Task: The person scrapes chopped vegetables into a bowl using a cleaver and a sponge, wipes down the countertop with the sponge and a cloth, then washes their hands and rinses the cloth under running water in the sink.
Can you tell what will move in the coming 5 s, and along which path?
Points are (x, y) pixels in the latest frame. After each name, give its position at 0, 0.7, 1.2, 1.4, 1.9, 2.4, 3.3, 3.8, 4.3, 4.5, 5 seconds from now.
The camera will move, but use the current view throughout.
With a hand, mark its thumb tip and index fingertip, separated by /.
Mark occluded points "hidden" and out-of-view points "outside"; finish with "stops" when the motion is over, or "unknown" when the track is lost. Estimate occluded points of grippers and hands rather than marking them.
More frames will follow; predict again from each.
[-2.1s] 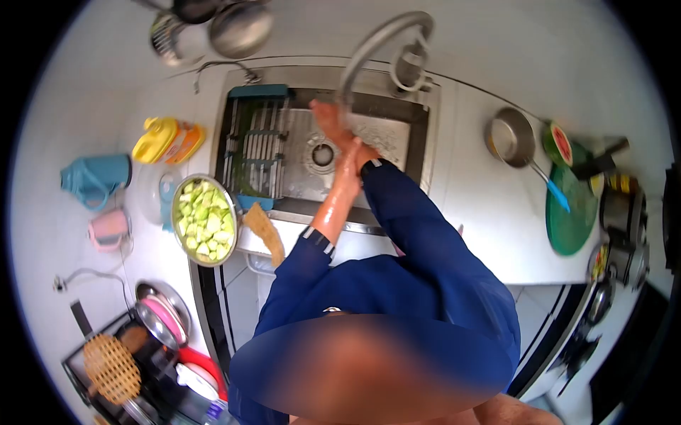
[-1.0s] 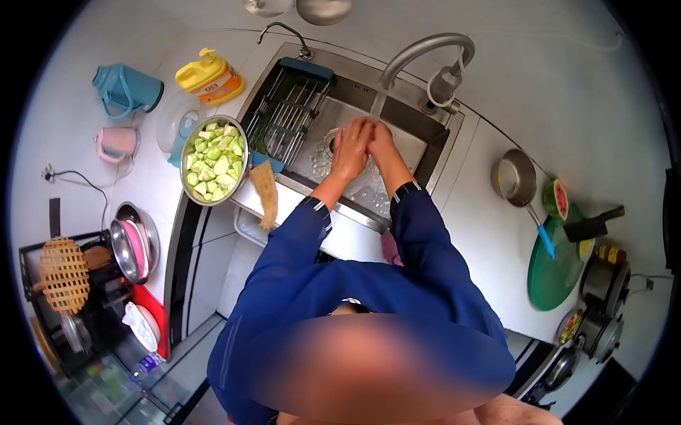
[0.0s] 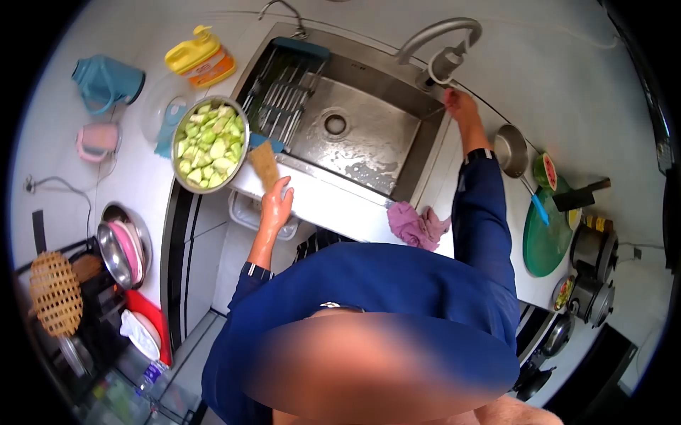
tan loofah sponge: (266, 168) (276, 167) (439, 209) (496, 245) (487, 222) (476, 173) (432, 102) (376, 63) (450, 196) (421, 194) (452, 226)
pink and grey cloth: (416, 225) (416, 225) (416, 225) (427, 237) (413, 225) (367, 214) (304, 196) (308, 194) (280, 191) (328, 183) (347, 208)
left hand: (291, 191)/(287, 179) (280, 178)/(275, 166) (394, 222)/(402, 206) (422, 245)/(436, 231) (430, 238)/(439, 235) (370, 218)/(380, 208) (296, 196)/(298, 182) (295, 194)/(298, 177) (273, 196)/(273, 179) (321, 184)/(329, 170) (344, 224)/(358, 220)
right hand: (454, 90)/(449, 89) (404, 196)/(414, 182) (446, 206)/(455, 191) (497, 241)/(508, 242) (483, 219)/(494, 212) (475, 179)/(484, 171) (430, 112)/(429, 101) (376, 72)/(372, 61) (451, 200)/(460, 191) (417, 202)/(427, 190) (444, 232)/(460, 227)

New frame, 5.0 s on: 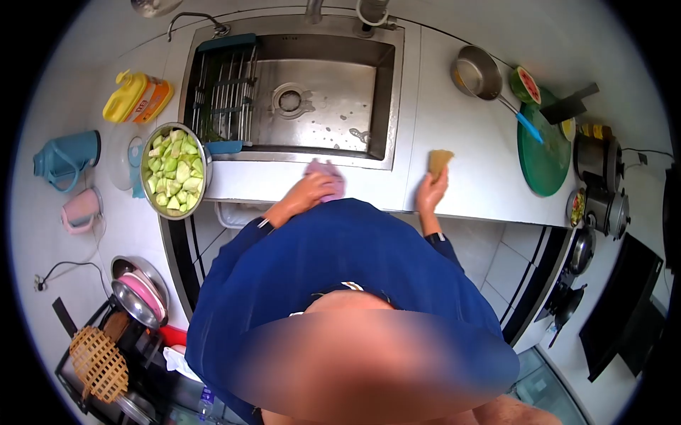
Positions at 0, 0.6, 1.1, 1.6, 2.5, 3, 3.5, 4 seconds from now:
tan loofah sponge: (437, 167) (424, 124) stops
pink and grey cloth: (326, 180) (351, 123) (329, 115) (292, 112) (326, 101) (327, 101) (324, 139) (324, 114)
left hand: (323, 198)/(336, 190) (345, 119)/(348, 101) (301, 104)/(302, 89) (314, 113)/(316, 106) (333, 115)/(327, 114) (327, 116)/(321, 112) (344, 140)/(342, 144) (317, 119)/(315, 110)
right hand: (431, 175)/(446, 166) (424, 127)/(436, 115) (340, 108)/(344, 90) (318, 134)/(318, 91) (321, 80)/(320, 79) (331, 84)/(331, 76) (339, 132)/(320, 116) (326, 120)/(328, 115)

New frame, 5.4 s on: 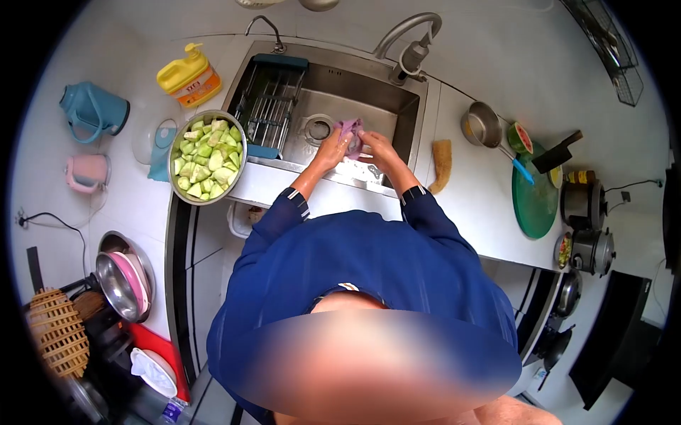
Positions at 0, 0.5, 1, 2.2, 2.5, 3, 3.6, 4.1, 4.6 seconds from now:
tan loofah sponge: (442, 165) (442, 165) (442, 165) (442, 165) (443, 161) (441, 161) (403, 165) (383, 177) (343, 181)
pink and grey cloth: (350, 138) (366, 141) (385, 156) (491, 211) (474, 199) (503, 215) (449, 176) (503, 211) (477, 213)
left hand: (351, 135)/(345, 137) (357, 127)/(357, 124) (390, 152)/(392, 137) (425, 189)/(425, 181) (448, 195)/(461, 182) (442, 194)/(449, 183) (409, 185)/(412, 172) (394, 193)/(396, 180) (343, 195)/(341, 183)
right hand: (361, 132)/(358, 136) (385, 133)/(383, 135) (391, 142)/(383, 144) (485, 208)/(489, 202) (482, 207)/(483, 201) (504, 211)/(515, 215) (443, 173)/(443, 168) (504, 208)/(509, 206) (482, 212)/(488, 206)

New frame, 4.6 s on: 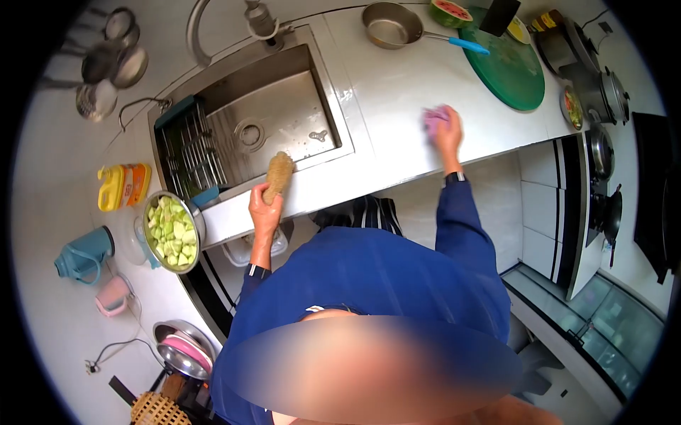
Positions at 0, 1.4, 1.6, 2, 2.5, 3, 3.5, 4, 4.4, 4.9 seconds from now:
tan loofah sponge: (278, 176) (219, 234) (263, 203) (310, 172) (311, 170) (313, 168) (310, 172) (310, 170) (310, 169) (278, 181)
pink and grey cloth: (436, 122) (292, 206) (285, 154) (433, 73) (338, 82) (363, 48) (389, 21) (299, 34) (302, 123) (293, 94)
steel saucepan with blue handle: (393, 27) (393, 27) (393, 27) (393, 27) (393, 27) (424, 32) (449, 44) stops
left hand: (276, 195)/(268, 186) (230, 241)/(210, 238) (274, 216)/(261, 202) (321, 186)/(311, 170) (325, 183)/(313, 168) (326, 180)/(313, 166) (322, 184)/(309, 169) (323, 183)/(309, 167) (322, 183)/(309, 168) (290, 191)/(271, 179)
right hand: (441, 117)/(445, 107) (301, 220)/(287, 224) (291, 155)/(280, 153) (438, 69)/(438, 60) (344, 88)/(332, 84) (366, 40)/(373, 33) (387, 16)/(393, 9) (302, 32)/(297, 31) (311, 126)/(299, 114) (298, 86)/(292, 78)

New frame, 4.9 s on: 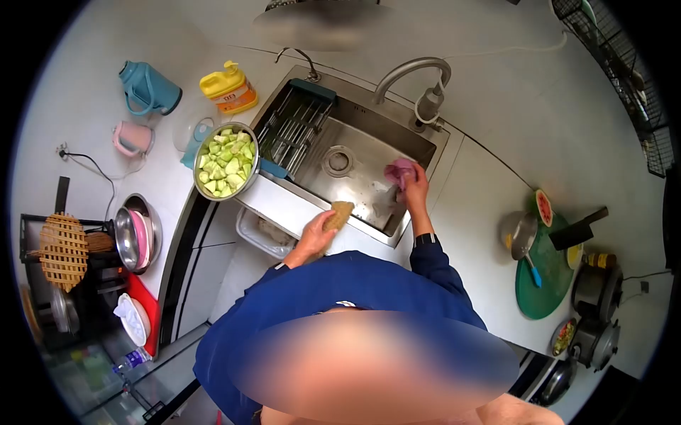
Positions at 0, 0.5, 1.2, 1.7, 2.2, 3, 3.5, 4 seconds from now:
tan loofah sponge: (335, 219) (390, 226) (400, 241) stops
pink and grey cloth: (399, 175) (456, 208) (380, 172) (364, 164) (370, 166) (338, 168) (349, 161) (356, 169)
left hand: (335, 233)/(333, 213) (386, 233)/(391, 211) (381, 176)/(398, 177) (352, 178)/(356, 161) (338, 153)/(342, 155) (346, 183)/(350, 175) (346, 178)/(351, 170) (357, 163)/(356, 161)
right hand: (408, 174)/(409, 165) (474, 210)/(469, 197) (382, 179)/(389, 155) (367, 159)/(371, 145) (377, 156)/(380, 145) (336, 185)/(337, 150) (350, 162)/(349, 153) (347, 178)/(352, 174)

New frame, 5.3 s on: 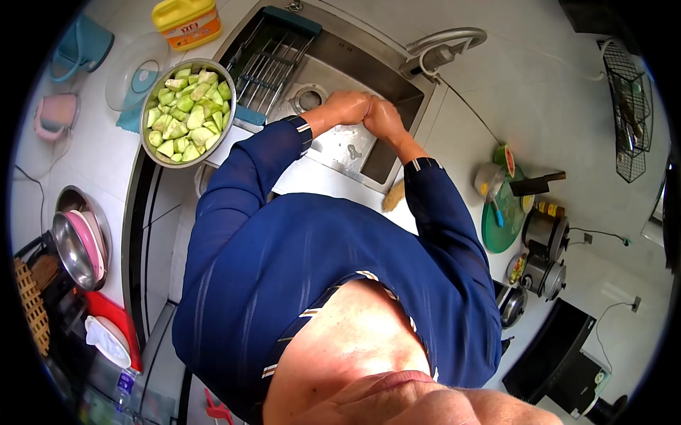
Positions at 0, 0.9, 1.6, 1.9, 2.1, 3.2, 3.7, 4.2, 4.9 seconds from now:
pink and grey cloth: (367, 109) (366, 72) (376, 70) (368, 88) (363, 83) (372, 90) (362, 85) (367, 93) (352, 100)
left hand: (364, 108)/(362, 105) (372, 84)/(353, 71) (369, 60)/(363, 67) (360, 82)/(357, 77) (349, 72)/(346, 71) (382, 78)/(375, 75) (363, 76)/(362, 80) (384, 105)/(377, 103) (351, 78)/(352, 83)
right hand: (364, 109)/(368, 103) (437, 88)/(425, 90) (413, 84)/(404, 85) (381, 84)/(373, 79) (384, 80)/(376, 73) (385, 77)/(374, 77) (383, 73)/(371, 71) (363, 84)/(354, 82) (374, 78)/(363, 77)

